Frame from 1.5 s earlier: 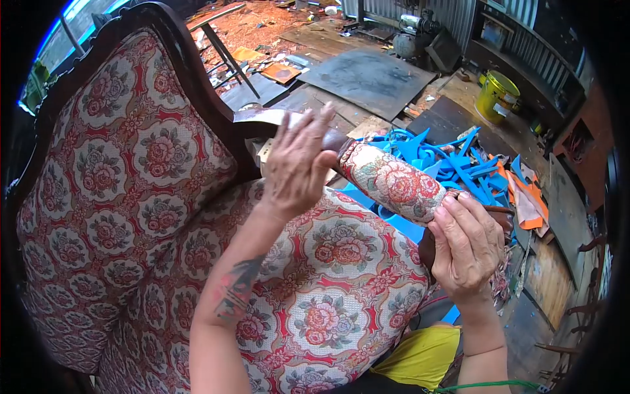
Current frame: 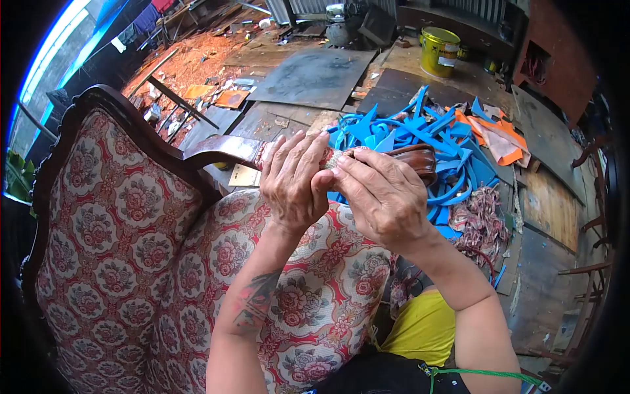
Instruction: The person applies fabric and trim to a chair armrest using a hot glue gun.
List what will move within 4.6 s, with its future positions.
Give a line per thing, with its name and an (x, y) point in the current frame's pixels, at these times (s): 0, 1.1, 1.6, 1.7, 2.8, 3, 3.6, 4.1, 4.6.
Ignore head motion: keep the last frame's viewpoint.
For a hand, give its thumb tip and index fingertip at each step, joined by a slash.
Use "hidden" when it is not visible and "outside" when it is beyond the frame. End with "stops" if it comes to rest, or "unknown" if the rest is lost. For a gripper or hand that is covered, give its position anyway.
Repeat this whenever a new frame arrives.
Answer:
left hand: (327, 169)/(321, 133) (337, 191)/(330, 151) (343, 191)/(332, 154) (343, 191)/(333, 153) (343, 190)/(330, 161) (343, 190)/(330, 163) (347, 185)/(332, 164) (354, 176)/(341, 160) (349, 180)/(334, 163)
right hand: (352, 194)/(340, 170) (346, 183)/(337, 173) (344, 180)/(335, 170) (345, 180)/(336, 169) (346, 175)/(339, 162) (348, 173)/(340, 160) (363, 166)/(356, 150) (371, 164)/(362, 147) (366, 167)/(358, 148)

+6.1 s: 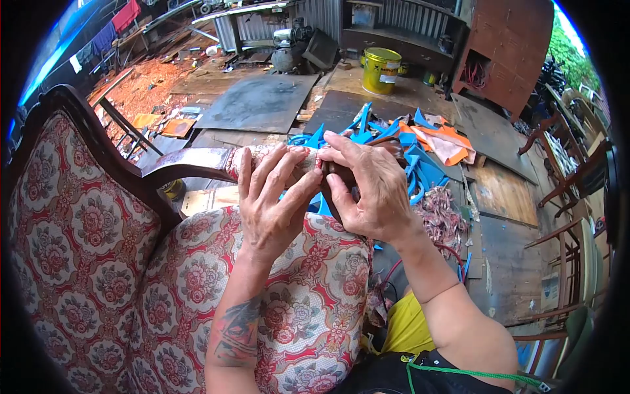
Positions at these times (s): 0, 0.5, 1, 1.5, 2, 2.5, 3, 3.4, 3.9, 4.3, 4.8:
yellow hot glue gun: hidden hidden hidden (461, 261) (427, 290) (452, 264) (502, 128) (418, 146) (401, 141) (402, 141) (399, 135)
floral fabric trim strip: (354, 212) (369, 216) (319, 188) (349, 230) (309, 241) (350, 207) (350, 205) (341, 206) (335, 208) (335, 212) (332, 213)
left hand: (313, 188)/(319, 171) (314, 188)/(316, 172) (311, 186)/(312, 176) (292, 178)/(297, 167) (252, 196)/(247, 187) (310, 186)/(312, 174) (312, 187)/(325, 166) (310, 189)/(322, 174) (307, 192)/(319, 177) stops
right hand: (335, 176)/(328, 136) (343, 149)/(347, 142) (333, 216)/(333, 191) (453, 205)/(456, 200) (421, 294)/(434, 284) (446, 268)/(446, 267) (506, 158)/(489, 139) (434, 157)/(424, 167) (412, 151)/(406, 163) (412, 154)/(406, 162) (408, 154)/(395, 153)

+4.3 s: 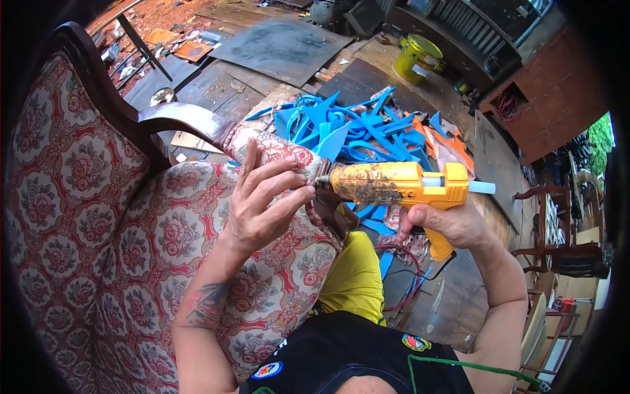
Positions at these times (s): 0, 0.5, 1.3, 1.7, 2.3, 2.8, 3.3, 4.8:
yellow hot glue gun: (406, 187) (405, 182) (406, 180) (406, 180) (405, 180) (406, 180) (406, 182) (405, 174)
right hand: (407, 211)/(400, 207) (404, 211)/(394, 194) (404, 207)/(394, 191) (403, 209)/(396, 198) (402, 212)/(395, 197) (402, 212)/(398, 202) (402, 212)/(395, 198) (405, 202)/(399, 191)

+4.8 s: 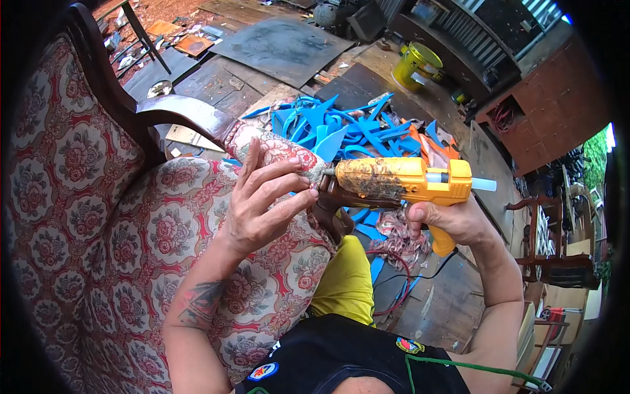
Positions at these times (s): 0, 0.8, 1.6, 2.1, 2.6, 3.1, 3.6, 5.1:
yellow hot glue gun: (408, 182) (410, 177) (411, 171) (412, 159) (410, 148) (430, 220) (394, 295) hidden
floral fabric trim strip: (312, 227) hidden (310, 227) (312, 227) (311, 228) (331, 235) (313, 233) (392, 213)
right hand: (408, 210)/(400, 198) (408, 207)/(401, 192) (411, 196)/(403, 188) (420, 169)/(411, 179) (410, 154)/(408, 166) (422, 233)/(440, 213) (379, 297)/(400, 289) (355, 163)/(355, 149)

